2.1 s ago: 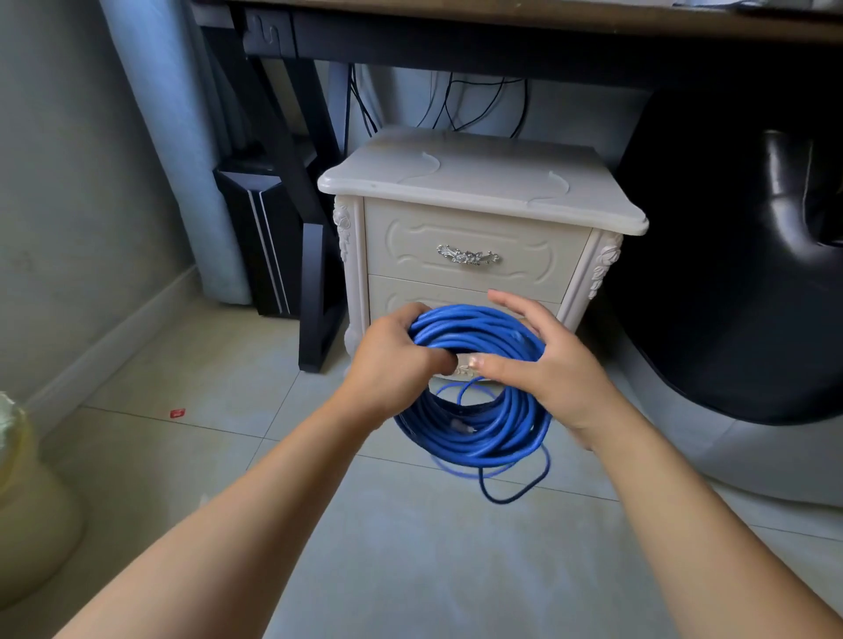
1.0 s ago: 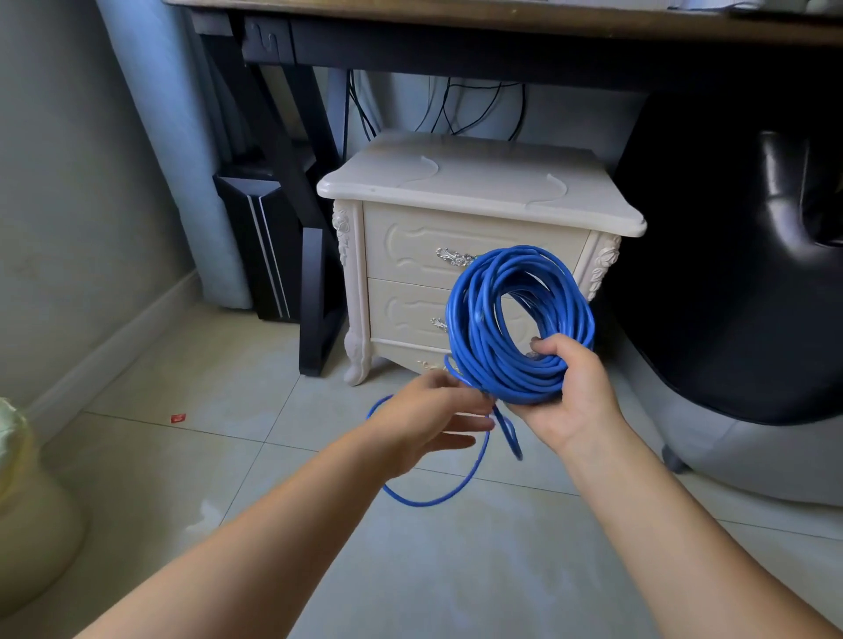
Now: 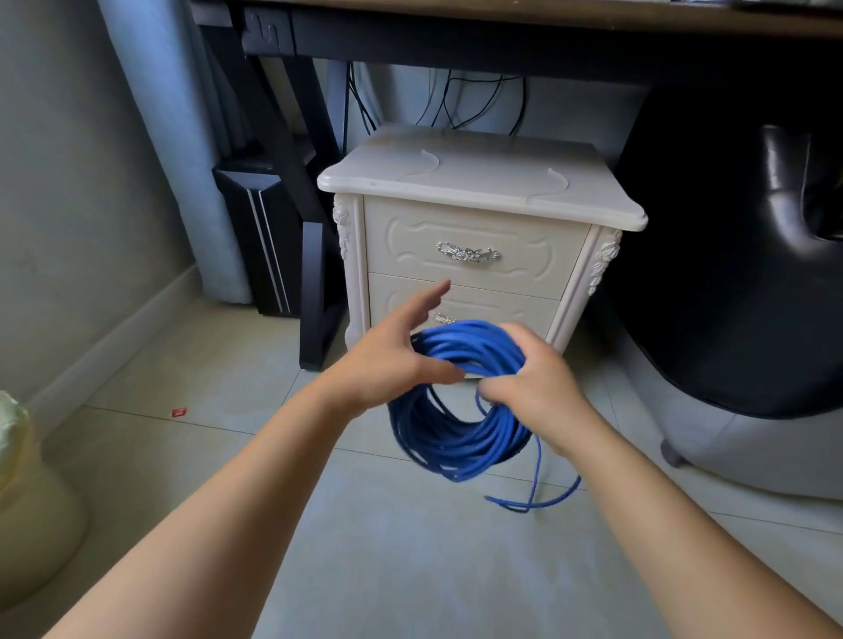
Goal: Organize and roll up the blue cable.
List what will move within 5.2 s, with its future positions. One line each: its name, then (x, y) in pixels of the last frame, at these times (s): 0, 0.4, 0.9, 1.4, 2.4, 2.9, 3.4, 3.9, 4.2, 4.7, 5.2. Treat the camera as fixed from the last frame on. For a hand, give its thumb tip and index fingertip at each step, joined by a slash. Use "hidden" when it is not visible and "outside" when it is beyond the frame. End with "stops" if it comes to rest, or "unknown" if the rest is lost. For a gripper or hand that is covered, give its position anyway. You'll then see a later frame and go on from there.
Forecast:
coiled blue cable: (461, 399) (457, 411) (452, 340) (469, 335) (466, 383) (452, 344) (481, 354) (475, 406) (474, 383) (457, 330) (476, 354)
left hand: (464, 379)/(459, 284) (443, 386)/(457, 354) (418, 345)/(406, 330) (448, 345)/(439, 332) (442, 368)/(439, 338) (426, 343)/(414, 331) (463, 347)/(438, 305) (449, 387)/(457, 354) (446, 361)/(446, 327) (427, 336)/(416, 320) (468, 350)/(427, 273)
right hand: (479, 391)/(473, 346) (470, 385)/(466, 321) (468, 342)/(482, 315) (485, 357)/(492, 332) (471, 370)/(478, 312) (463, 348)/(477, 321) (502, 362)/(503, 321) (482, 396)/(466, 322) (482, 356)/(486, 302) (462, 346)/(484, 320) (500, 362)/(506, 302)

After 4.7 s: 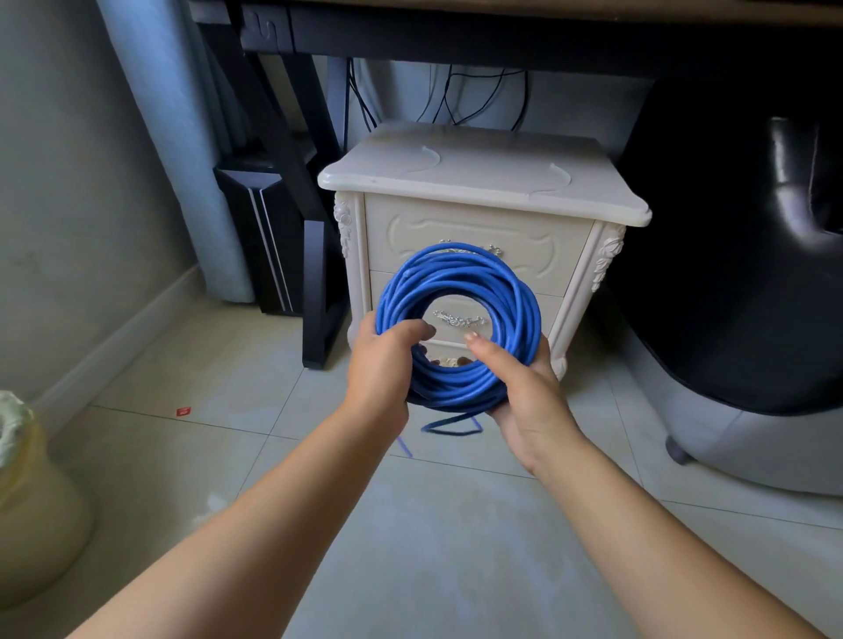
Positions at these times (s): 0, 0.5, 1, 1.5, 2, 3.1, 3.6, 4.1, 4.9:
coiled blue cable: (458, 328) (478, 352) (467, 389) (459, 330) (479, 331) (463, 363) (467, 350) (474, 363) (463, 359)
left hand: (428, 334)/(417, 318) (470, 348)/(428, 271) (447, 372)/(453, 342) (424, 332)/(411, 318) (459, 345)/(448, 337) (440, 355)/(435, 326) (444, 337)/(436, 332) (471, 354)/(449, 289) (433, 355)/(424, 340)
right hand: (464, 344)/(485, 317) (503, 360)/(507, 299) (478, 374)/(473, 292) (474, 349)/(493, 316) (485, 361)/(498, 334) (475, 352)/(492, 299) (481, 356)/(498, 326) (497, 359)/(497, 309) (475, 347)/(497, 307)

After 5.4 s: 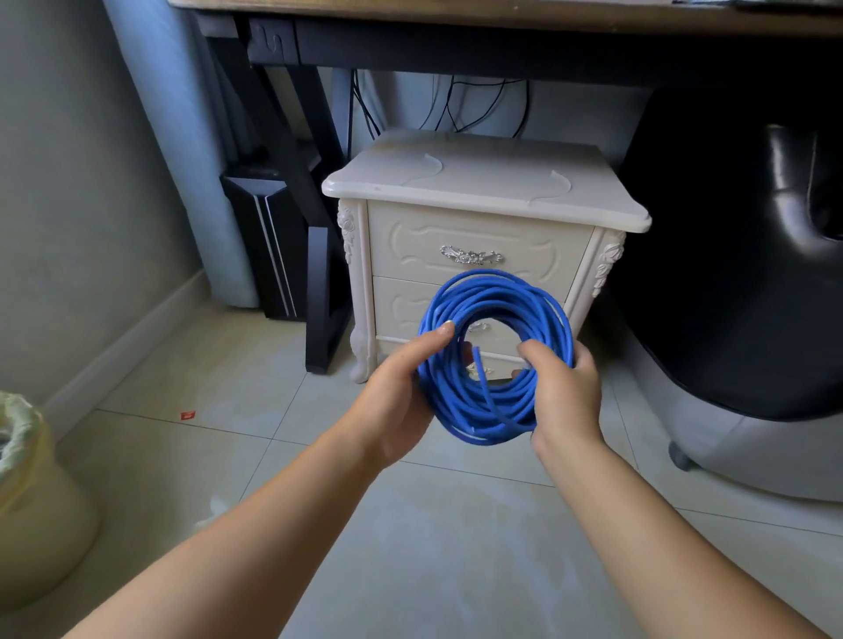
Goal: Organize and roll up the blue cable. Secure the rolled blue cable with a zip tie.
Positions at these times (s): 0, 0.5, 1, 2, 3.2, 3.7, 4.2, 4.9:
coiled blue cable: (495, 356) (493, 332) (457, 376) (465, 347) (446, 321) (448, 313) (451, 314) (466, 358)
white zip tie: (565, 188) (565, 188) (565, 188) (565, 188) (558, 176) (513, 199) (532, 287) (530, 373)
left hand: (467, 335)/(476, 333) (483, 358)/(469, 344) (452, 378)/(450, 349) (451, 332)/(455, 318) (430, 312)/(420, 302) (429, 305)/(422, 293) (435, 304)/(426, 296) (450, 345)/(436, 324)
right hand: (522, 348)/(536, 333) (509, 351)/(526, 350) (469, 369)/(466, 280) (470, 324)/(468, 313) (534, 209)/(534, 179) (503, 194)/(491, 192) (536, 243)/(507, 249) (566, 294)/(533, 317)

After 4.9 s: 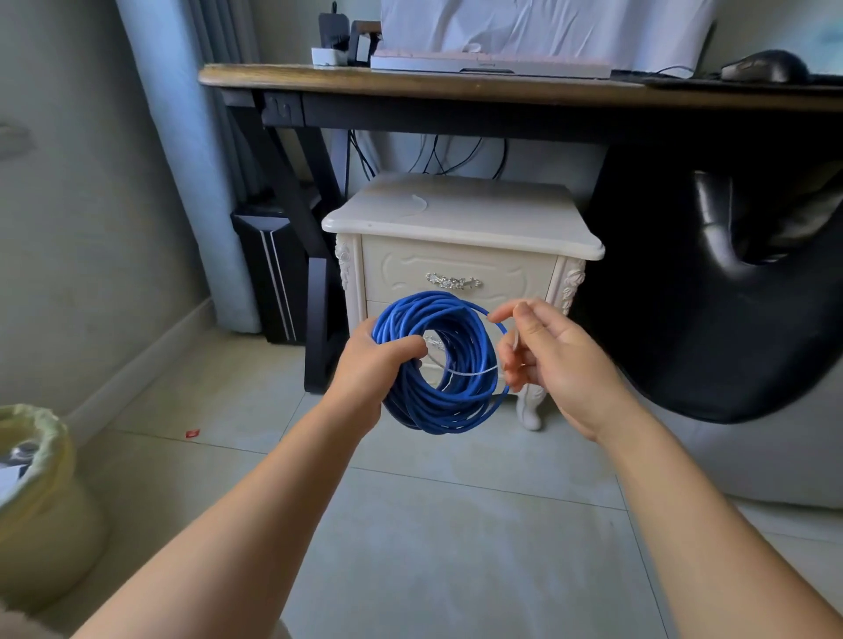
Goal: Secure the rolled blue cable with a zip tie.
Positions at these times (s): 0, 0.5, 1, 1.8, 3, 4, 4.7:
coiled blue cable: (439, 362) (447, 355) (434, 347) (452, 366) (456, 369) (451, 376) (440, 348)
white zip tie: (485, 369) (437, 327) (446, 324) (455, 330) (464, 330) (456, 327) (414, 306)
left hand: (425, 351)/(415, 335) (436, 347)/(430, 322) (426, 337)/(399, 294) (446, 354)/(440, 295) (448, 368)/(459, 308) (448, 362)/(461, 314) (426, 335)/(417, 293)
right hand: (509, 307)/(484, 325) (463, 316)/(448, 339) (461, 325)/(443, 322) (462, 317)/(451, 314) (462, 324)/(458, 328) (463, 312)/(458, 307) (471, 301)/(517, 287)

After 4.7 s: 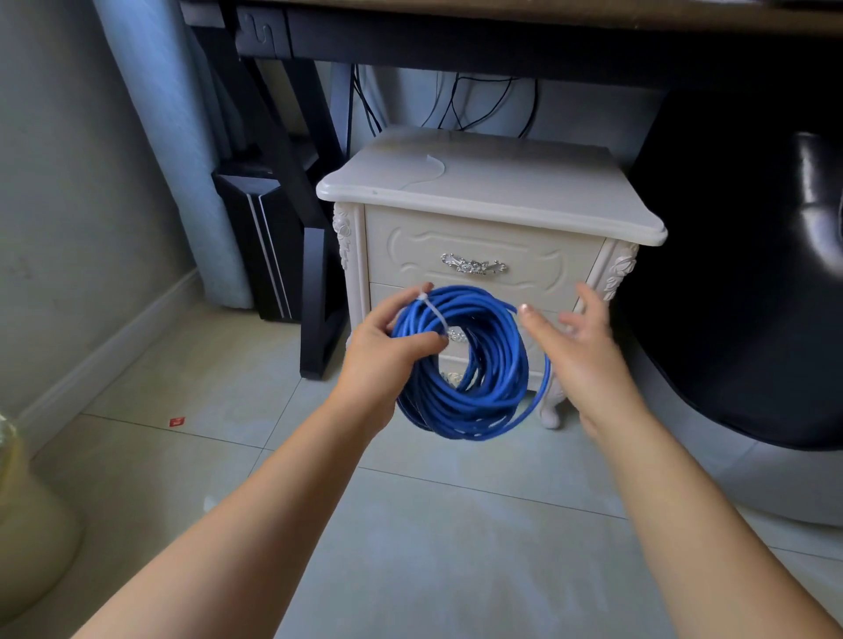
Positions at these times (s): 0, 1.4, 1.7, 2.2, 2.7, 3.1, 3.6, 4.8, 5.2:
coiled blue cable: (464, 362) (470, 382) (446, 343) (376, 303) (373, 305) (374, 311) (398, 330) (444, 366) (448, 379)
white zip tie: (433, 311) (473, 425) (454, 393) (416, 330) (405, 330) (412, 339) (443, 363) (466, 418) (446, 431)
white zip tie: (440, 171) (440, 171) (440, 171) (440, 171) (429, 170) (425, 192) (469, 331) (444, 341) (456, 337)
left hand: (446, 345)/(435, 288) (463, 398)/(468, 309) (413, 340)/(406, 320) (354, 313)/(344, 302) (351, 313)/(340, 302) (353, 317)/(343, 305) (378, 340)/(371, 328) (422, 366)/(410, 295) (424, 383)/(429, 299)
right hand: (509, 305)/(564, 283) (481, 378)/(475, 326) (462, 321)/(462, 273) (426, 202)/(420, 170) (409, 200)/(416, 196) (422, 176)/(412, 176) (499, 261)/(479, 266) (455, 321)/(453, 323) (440, 312)/(436, 312)

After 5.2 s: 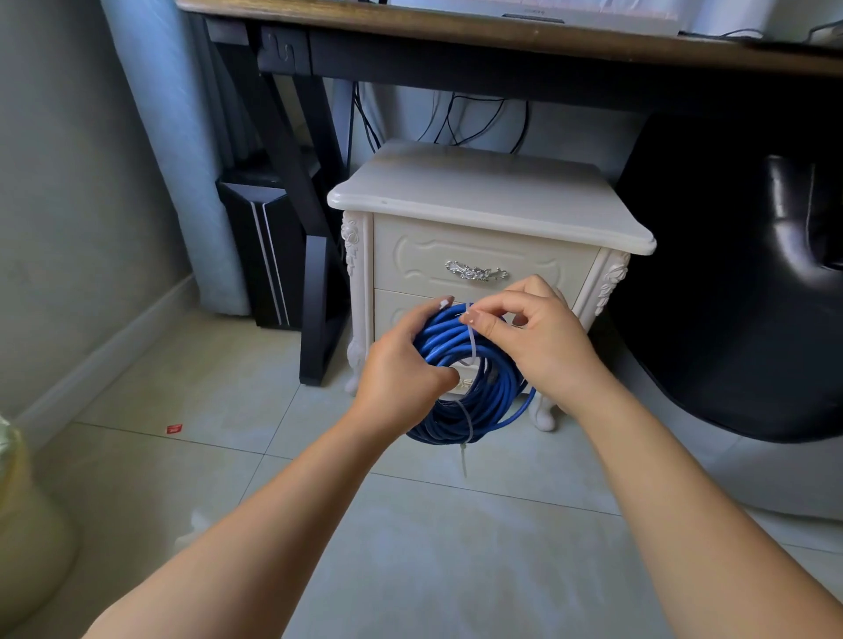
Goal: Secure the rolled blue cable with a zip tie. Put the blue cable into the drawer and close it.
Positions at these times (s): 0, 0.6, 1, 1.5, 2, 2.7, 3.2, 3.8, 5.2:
coiled blue cable: (468, 375) (474, 388) (474, 389) (468, 393) (473, 393) (455, 354) (418, 322) (436, 318) (488, 259)
white zip tie: (468, 424) (464, 431) (461, 431) (449, 435) (459, 434) (481, 397) (455, 359) (478, 364) (470, 249)
white zip tie: (472, 337) (474, 345) (477, 348) (477, 351) (479, 346) (426, 304) (372, 284) (386, 280) hidden
white drawer with silver handle: (477, 271) (477, 271) (477, 271) (477, 271) (477, 271) (477, 271) (476, 274) (478, 319) (474, 328)
left hand: (445, 380)/(449, 301) (454, 393)/(464, 311) (451, 393)/(470, 313) (470, 388)/(475, 320) (480, 378)/(478, 319) (442, 318)/(420, 288) (393, 297)/(380, 273) (406, 289)/(398, 268) (418, 294)/(425, 285)
right hand: (463, 312)/(461, 312) (463, 332)/(468, 334) (464, 327)/(467, 335) (467, 328)/(466, 342) (479, 312)/(475, 310) (517, 307)/(504, 297) (464, 291)/(471, 255) (481, 317)/(470, 328) (540, 246)/(533, 230)

